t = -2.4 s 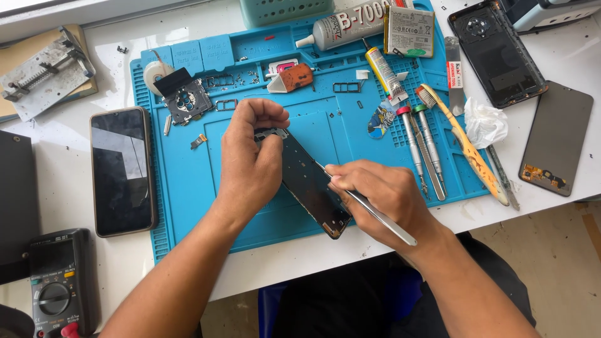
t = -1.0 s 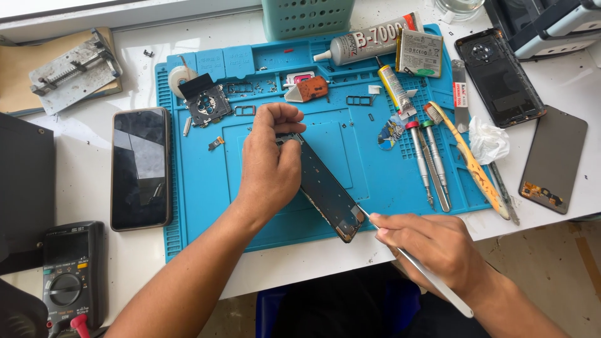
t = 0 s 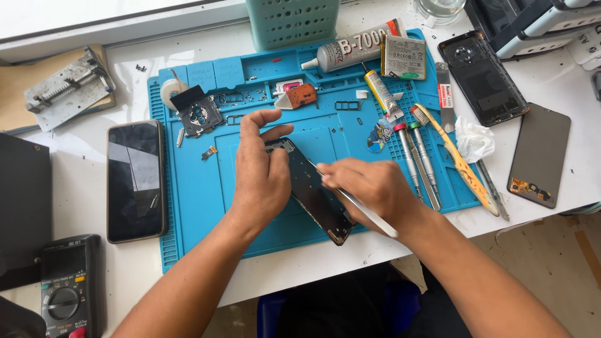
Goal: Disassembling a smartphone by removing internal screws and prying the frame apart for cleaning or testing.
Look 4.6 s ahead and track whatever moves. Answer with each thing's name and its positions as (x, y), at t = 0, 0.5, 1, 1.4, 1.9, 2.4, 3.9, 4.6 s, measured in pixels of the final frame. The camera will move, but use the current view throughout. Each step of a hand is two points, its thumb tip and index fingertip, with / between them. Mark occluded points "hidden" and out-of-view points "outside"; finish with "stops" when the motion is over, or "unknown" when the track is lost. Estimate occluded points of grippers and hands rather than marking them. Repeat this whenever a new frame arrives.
slim metal scraper knife: (353, 199) (347, 179) (332, 173) (338, 162) (407, 246) (339, 177) (524, 220) (537, 220)
left hand: (272, 156)/(278, 116) (273, 159)/(277, 115) (274, 157)/(280, 117) (274, 156)/(280, 120) (278, 151)/(285, 123) (273, 154)/(281, 119) (278, 163)/(288, 125) (279, 166)/(289, 125)
right hand: (324, 176)/(332, 188) (311, 164)/(320, 173) (301, 155)/(308, 168) (301, 146)/(311, 159) (369, 231)/(369, 227) (307, 158)/(313, 167) (471, 208)/(462, 187) (487, 188)/(476, 170)

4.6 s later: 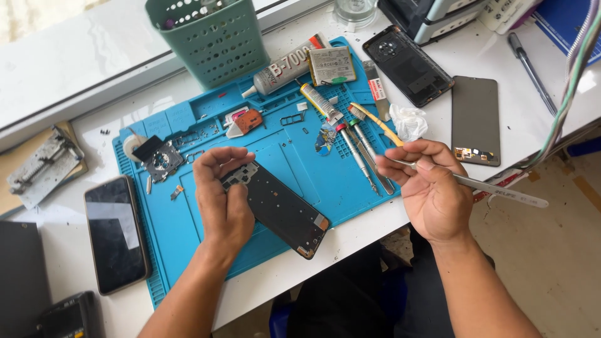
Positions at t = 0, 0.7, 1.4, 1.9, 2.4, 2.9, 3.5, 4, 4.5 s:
black phone mid-frame: (275, 208) (276, 208) (267, 213) (273, 213) (317, 254) (300, 288) (277, 202) (263, 187) (253, 179)
slim metal scraper knife: (470, 182) (486, 189) (396, 185) (367, 203) (411, 219) (377, 226) (390, 158) (385, 154) (374, 161)
left hand: (233, 189)/(230, 151) (236, 189)/(230, 155) (222, 193)/(201, 177) (229, 197)/(198, 172) (270, 193)/(323, 220) (315, 265)/(350, 274) (258, 180)/(318, 190) (242, 166)/(296, 164) (234, 168)/(275, 151)
right hand: (422, 164)/(409, 150) (448, 175)/(423, 152) (368, 216)/(354, 205) (337, 220)/(331, 235) (380, 227)/(387, 248) (351, 235)/(351, 247) (399, 174)/(399, 152) (391, 164)/(389, 146) (369, 171)/(369, 160)

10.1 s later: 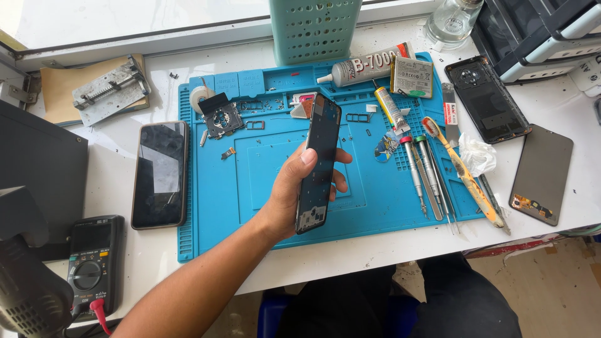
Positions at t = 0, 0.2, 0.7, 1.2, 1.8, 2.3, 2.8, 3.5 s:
black phone mid-frame: (318, 164) (341, 185) (370, 196) (377, 196) (380, 196) (375, 194) (374, 191) (370, 193)
left hand: (312, 157)/(339, 134) (340, 192)/(357, 147) (371, 239)/(369, 157) (190, 202)/(112, 165) (193, 208)/(110, 166) (194, 206)/(112, 162) (190, 207)/(139, 181) (189, 207)/(155, 171)

